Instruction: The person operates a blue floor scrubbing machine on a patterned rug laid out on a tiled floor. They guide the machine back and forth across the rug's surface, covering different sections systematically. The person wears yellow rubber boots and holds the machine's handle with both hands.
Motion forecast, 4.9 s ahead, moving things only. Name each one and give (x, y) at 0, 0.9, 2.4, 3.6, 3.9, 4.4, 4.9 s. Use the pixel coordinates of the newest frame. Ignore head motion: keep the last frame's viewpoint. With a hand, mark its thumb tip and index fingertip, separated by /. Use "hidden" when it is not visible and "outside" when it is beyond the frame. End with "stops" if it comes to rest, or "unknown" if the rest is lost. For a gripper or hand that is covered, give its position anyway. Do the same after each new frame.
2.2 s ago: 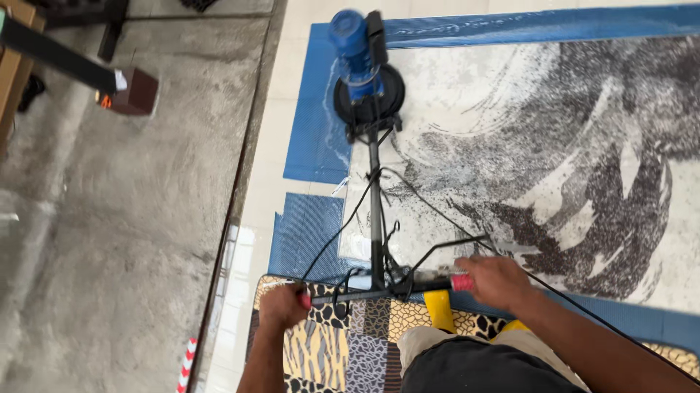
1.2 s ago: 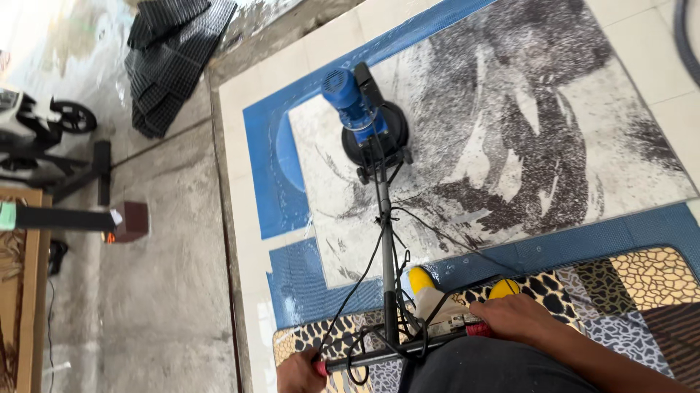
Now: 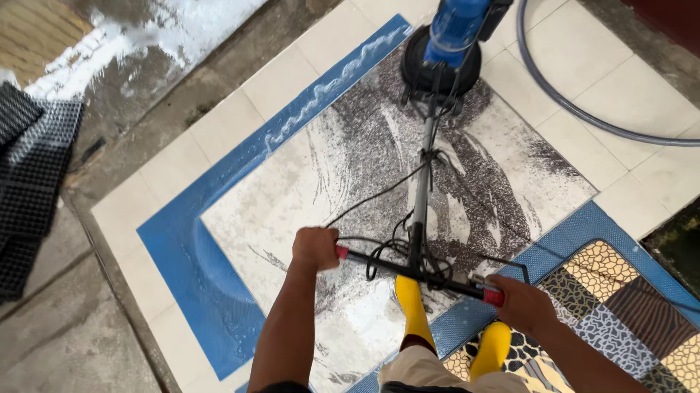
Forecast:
blue floor scrubbing machine: (440, 74) (316, 200) (228, 279) (435, 170) (479, 147) (525, 167) (509, 248)
left hand: (331, 257)/(331, 248) outside outside outside/(278, 392) (279, 306)/(275, 301) (294, 250)/(295, 243) (285, 265)/(287, 259)
right hand: (501, 307)/(488, 278) (487, 378)/(469, 355) outside outside outside/(439, 376) (418, 389)/(424, 369) outside

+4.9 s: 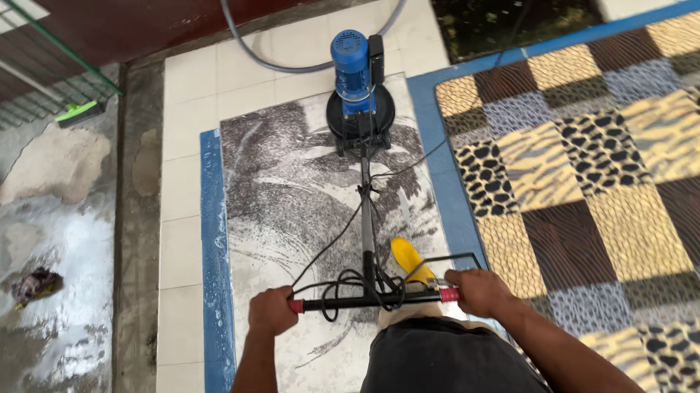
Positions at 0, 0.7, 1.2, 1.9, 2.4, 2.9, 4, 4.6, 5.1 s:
blue floor scrubbing machine: (360, 122) (353, 230) (271, 338) (320, 368) (368, 322) (417, 275) outside outside outside
left hand: (293, 307)/(289, 303) outside outside outside unknown
right hand: (462, 299)/(455, 285) outside outside outside unknown

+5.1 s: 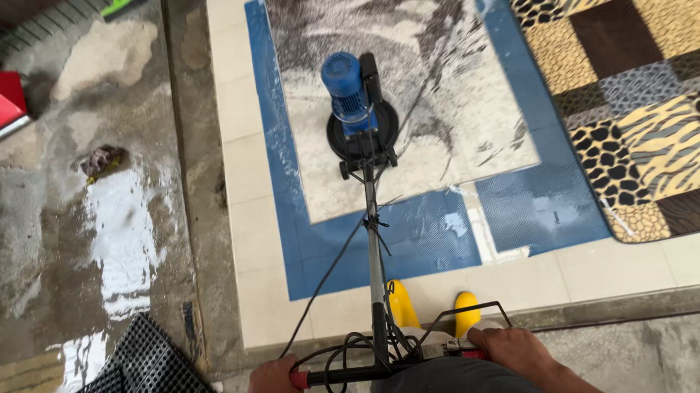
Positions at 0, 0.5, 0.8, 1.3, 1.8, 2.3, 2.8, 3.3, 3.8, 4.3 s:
blue floor scrubbing machine: (362, 140) (460, 104) (475, 74) (420, 3) outside outside outside outside outside outside
left hand: (298, 380)/(294, 372) (336, 312)/(334, 300) (334, 256)/(336, 246) (304, 146)/(306, 139) (251, 76)/(254, 69) (215, 32)/(218, 27) outside outside outside outside
right hand: (483, 355)/(480, 341) (515, 336)/(511, 320) (490, 311)/(497, 293) (433, 213)/(438, 201) (376, 149)/(381, 142) (328, 105)/(334, 98) (225, 62)/(235, 66) (166, 42)/(174, 42) (91, 26)/(104, 25) (47, 29)/(54, 29)

